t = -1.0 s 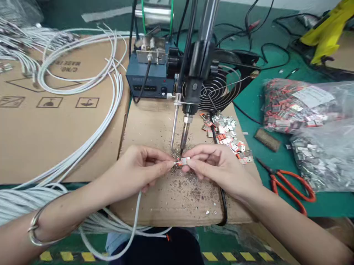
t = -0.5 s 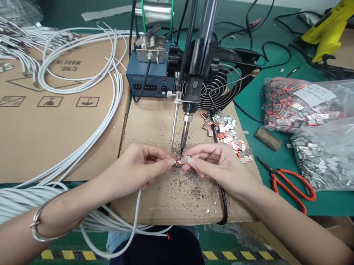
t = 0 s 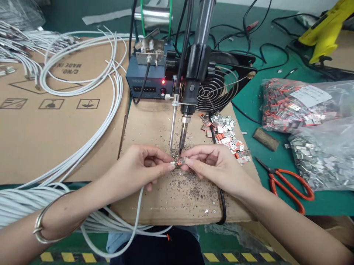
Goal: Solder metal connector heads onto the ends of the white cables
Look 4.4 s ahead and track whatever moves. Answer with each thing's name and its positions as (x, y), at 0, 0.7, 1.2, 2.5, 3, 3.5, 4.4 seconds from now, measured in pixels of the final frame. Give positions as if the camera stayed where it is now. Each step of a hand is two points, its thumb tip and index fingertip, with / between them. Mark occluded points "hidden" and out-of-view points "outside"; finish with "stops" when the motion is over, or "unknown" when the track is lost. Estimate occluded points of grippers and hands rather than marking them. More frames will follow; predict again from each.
white cable: (137, 216) (136, 218) (135, 220) (110, 224) hidden hidden hidden
white cable: hidden hidden hidden hidden (60, 101) hidden outside
left hand: (175, 168)/(175, 171) (175, 165)/(175, 173) (176, 166)/(176, 174) (183, 243)/(175, 240) (67, 135)/(72, 141) unknown

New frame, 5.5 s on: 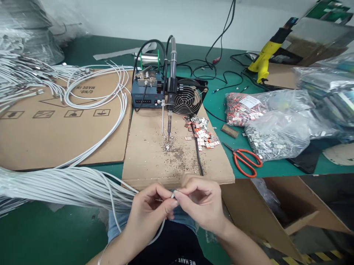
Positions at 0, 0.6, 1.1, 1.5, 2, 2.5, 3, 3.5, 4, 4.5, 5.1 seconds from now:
white cable: (159, 232) (154, 244) (167, 225) (160, 220) (169, 212) (149, 189) (149, 176) (150, 169) (152, 166) stops
metal and orange connector head: hidden hidden hidden hidden hidden (200, 142) (171, 143) (170, 140) stops
left hand: (178, 201)/(169, 210) (180, 201)/(174, 213) (179, 196)/(175, 209) (182, 192)/(170, 198) (175, 191)/(167, 197) (160, 162)/(156, 165) (163, 144)/(163, 147) (166, 144)/(167, 148) stops
right hand: (173, 197)/(180, 205) (175, 201)/(176, 200) (175, 191)/(179, 199) (177, 191)/(177, 188) (176, 187)/(176, 187) (201, 143)/(204, 145) (168, 143)/(167, 143) (168, 140)/(169, 142) stops

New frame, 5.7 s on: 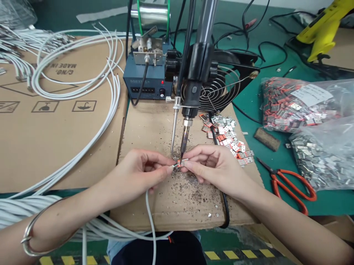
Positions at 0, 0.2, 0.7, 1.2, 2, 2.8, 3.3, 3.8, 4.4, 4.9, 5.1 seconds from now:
right hand: (179, 173)/(181, 163) (178, 174)/(180, 163) (182, 167)/(182, 162) (182, 167)/(181, 161) (180, 169)/(181, 163) (182, 166)/(181, 163) (180, 167)/(179, 164) (180, 175)/(181, 165) (183, 171)/(182, 167) (183, 170)/(181, 166) (180, 174)/(180, 167)

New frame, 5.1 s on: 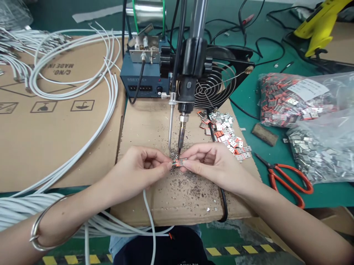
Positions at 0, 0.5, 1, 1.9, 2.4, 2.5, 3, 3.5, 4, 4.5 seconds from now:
white cable: (152, 222) (153, 222) (153, 230) (149, 225) (149, 225) hidden hidden hidden hidden hidden
metal and orange connector head: (181, 163) (182, 162) (185, 173) hidden hidden hidden hidden hidden hidden hidden
white cable: hidden hidden hidden (90, 137) hidden hidden outside outside outside outside
left hand: (174, 166)/(173, 174) (176, 166)/(175, 172) (180, 182)/(176, 191) (85, 140)/(75, 151) unknown
right hand: (178, 170)/(178, 163) (179, 169)/(180, 162) (185, 179)/(183, 175) unknown

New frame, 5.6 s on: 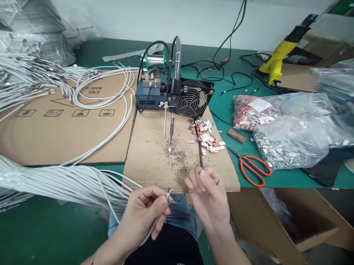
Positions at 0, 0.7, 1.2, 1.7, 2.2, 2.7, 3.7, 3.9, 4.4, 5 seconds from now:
white cable: (150, 231) (169, 200) (133, 212) (135, 184) (137, 175) stops
metal and orange connector head: (192, 141) (192, 141) (192, 139) (183, 139) (172, 139) (171, 137) stops
left hand: (174, 197)/(172, 205) (171, 200)/(168, 212) (158, 178)/(154, 184) (167, 148)/(166, 152) (167, 146)/(169, 150) stops
right hand: (196, 178)/(198, 193) (168, 201)/(174, 206) (198, 145)/(194, 146) (181, 143)/(184, 146) (171, 144)/(172, 145) (171, 142)/(172, 145) (172, 142)/(173, 142) stops

